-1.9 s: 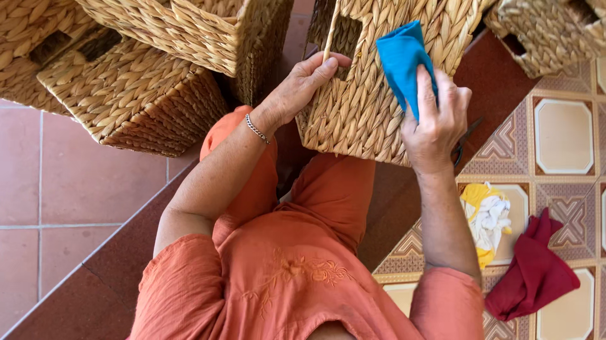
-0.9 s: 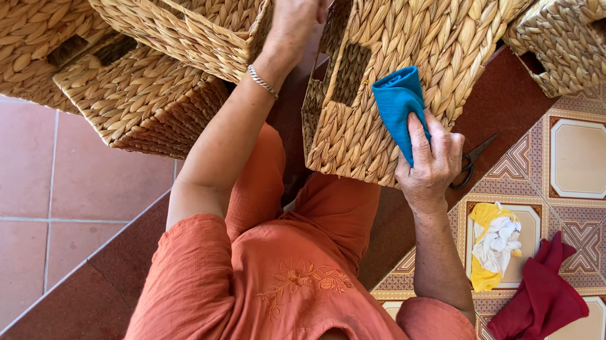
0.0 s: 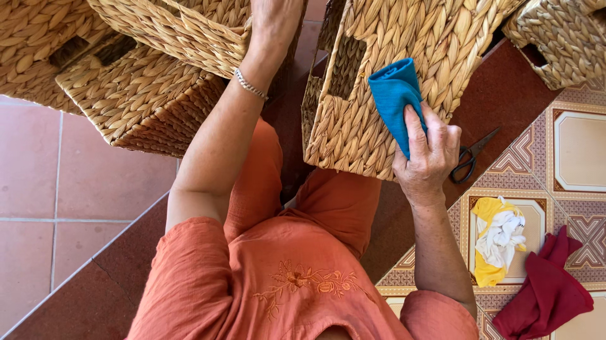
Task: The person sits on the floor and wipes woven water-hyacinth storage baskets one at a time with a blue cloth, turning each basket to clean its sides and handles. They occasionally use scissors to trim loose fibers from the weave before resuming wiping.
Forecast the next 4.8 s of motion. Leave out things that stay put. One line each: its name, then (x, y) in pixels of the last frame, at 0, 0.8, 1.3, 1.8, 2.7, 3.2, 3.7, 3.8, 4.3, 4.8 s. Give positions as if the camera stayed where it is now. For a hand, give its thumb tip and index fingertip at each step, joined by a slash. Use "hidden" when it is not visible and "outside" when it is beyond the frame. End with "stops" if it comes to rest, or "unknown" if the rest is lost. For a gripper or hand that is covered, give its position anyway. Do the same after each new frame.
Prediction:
woven water-hyacinth basket: (393, 76) (379, 103) (389, 109) (376, 102) (348, 110) (347, 115) (334, 120) (338, 115) (343, 126) (355, 126)
blue cloth: (396, 100) (372, 129) (360, 144) (445, 93) (356, 186) (359, 116) (412, 79) (366, 75) (427, 86) (283, 157)
left hand: outside (325, 86)/(331, 111) (335, 62)/(343, 73) (325, 68)/(339, 79) (283, 61)/(284, 71) (257, 103)/(262, 107) (251, 108)/(252, 122) (250, 102)/(249, 118) (259, 117)/(255, 135) (260, 118)/(257, 135)

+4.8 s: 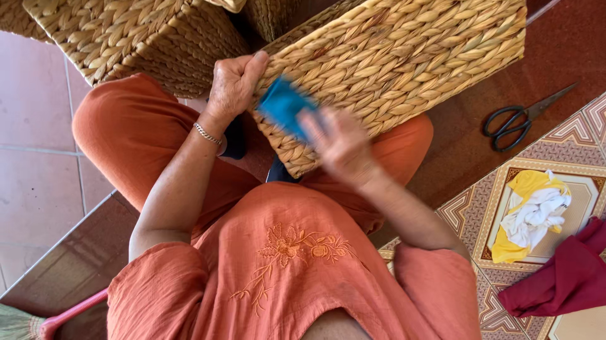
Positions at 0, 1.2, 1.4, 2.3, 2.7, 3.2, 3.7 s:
woven water-hyacinth basket: (383, 71) (389, 43) (397, 34) (369, 58) (352, 75) (360, 75) (354, 70)
blue cloth: (289, 109) (400, 11) (271, 111) (304, 110) (463, 38) (368, 23) (337, 85)
left hand: (262, 56)/(261, 77) (268, 36)/(265, 62) (271, 34)/(266, 61) (255, 39)/(253, 64) (246, 42)/(245, 68) (253, 53)/(256, 72) (240, 37)/(241, 62)
right hand: (328, 124)/(318, 108) (389, 59)/(412, 25) (307, 122)/(291, 106) (338, 124)/(328, 108) (449, 51)/(481, 27) (397, 35)/(402, 16) (345, 121)/(351, 100)

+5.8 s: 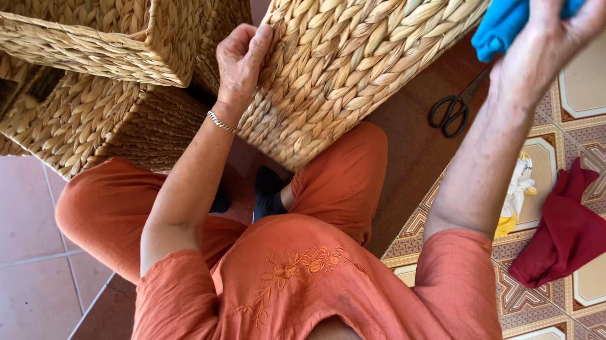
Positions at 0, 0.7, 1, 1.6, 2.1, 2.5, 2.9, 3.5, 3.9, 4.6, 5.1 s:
woven water-hyacinth basket: (346, 61) (317, 53) (328, 74) (325, 84) (325, 81) (320, 58) (314, 69) (302, 53) (306, 26) (300, 18) (294, 41)
blue cloth: (507, 24) (284, 148) (271, 137) (328, 49) outside (268, 142) outside outside (249, 107) (256, 71) outside
left hand: (263, 32)/(268, 46) (213, 67)/(229, 56) (214, 79)/(232, 77) (228, 61)/(240, 86) (235, 62)/(252, 79) (216, 56)/(227, 61) (224, 55)/(233, 59) (230, 52)/(241, 51) (217, 38)/(222, 46) (209, 21)/(222, 33) (212, 25)/(231, 35)
right hand: outside (304, 177)/(306, 143) (296, 175)/(292, 143) (340, 93)/(349, 64) outside (309, 152)/(297, 131) outside outside (284, 124)/(272, 94) (286, 95)/(276, 62) outside

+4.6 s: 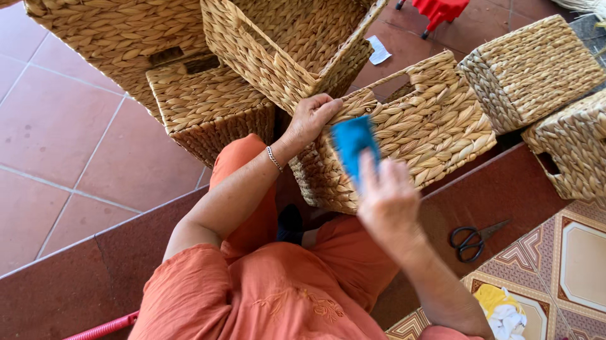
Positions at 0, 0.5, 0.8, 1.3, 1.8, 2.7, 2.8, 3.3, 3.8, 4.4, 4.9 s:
woven water-hyacinth basket: (398, 132) (389, 144) (399, 133) (385, 135) (392, 142) (380, 143) (386, 149) (388, 154) (382, 158) (364, 166) (368, 172)
blue cloth: (356, 149) (489, 102) (349, 163) (482, 103) (370, 115) (461, 111) (482, 113) (416, 125) (485, 153) (508, 222) (402, 266)
left hand: (338, 104)/(337, 113) (342, 108)/(345, 118) (335, 101)/(336, 112) (335, 100)/(333, 110) (334, 105)/(335, 120) (333, 111)/(332, 126) (330, 113)/(329, 126) (326, 113)/(323, 129) (317, 119)/(319, 129) (309, 92)/(306, 102) (314, 113)/(314, 114)
right hand: (367, 175)/(376, 152) (476, 112)/(497, 105) (362, 187)/(371, 164) (464, 117)/(487, 109) (384, 136)/(394, 116) (458, 123)/(481, 108) (475, 120)/(499, 110) (410, 145)/(429, 128) (491, 125)/(497, 122) (494, 226)/(500, 221) (417, 259)/(419, 262)

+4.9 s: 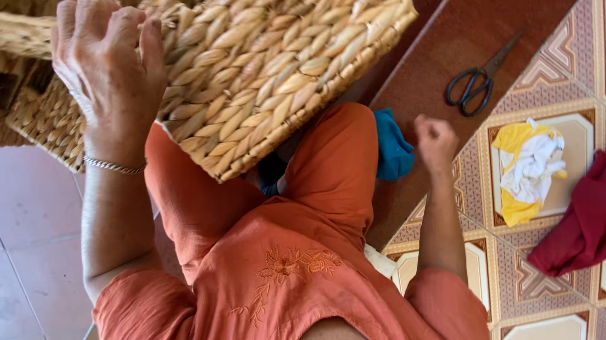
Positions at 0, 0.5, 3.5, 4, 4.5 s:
woven water-hyacinth basket: (275, 71) (288, 56) hidden (273, 49) (275, 44)
black scissors: (483, 76) (475, 74) (470, 75) (419, 110) (340, 118)
left hand: (144, 40)/(142, 42) (235, 19)/(240, 9) unknown
right hand: (416, 121)/(421, 121) (454, 82)/(480, 78) (460, 93)/(482, 75) (413, 148)/(447, 96) (370, 153)/(376, 93)

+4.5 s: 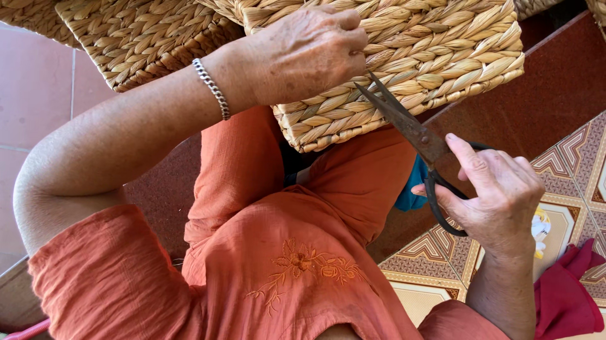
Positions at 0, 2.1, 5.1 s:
black scissors: (428, 151) (525, 164) (478, 177)
left hand: (345, 68)/(345, 66) (225, 14)/(221, 23) unknown
right hand: (416, 189)/(450, 140) (507, 172)/(532, 167) (383, 196)/(404, 179)

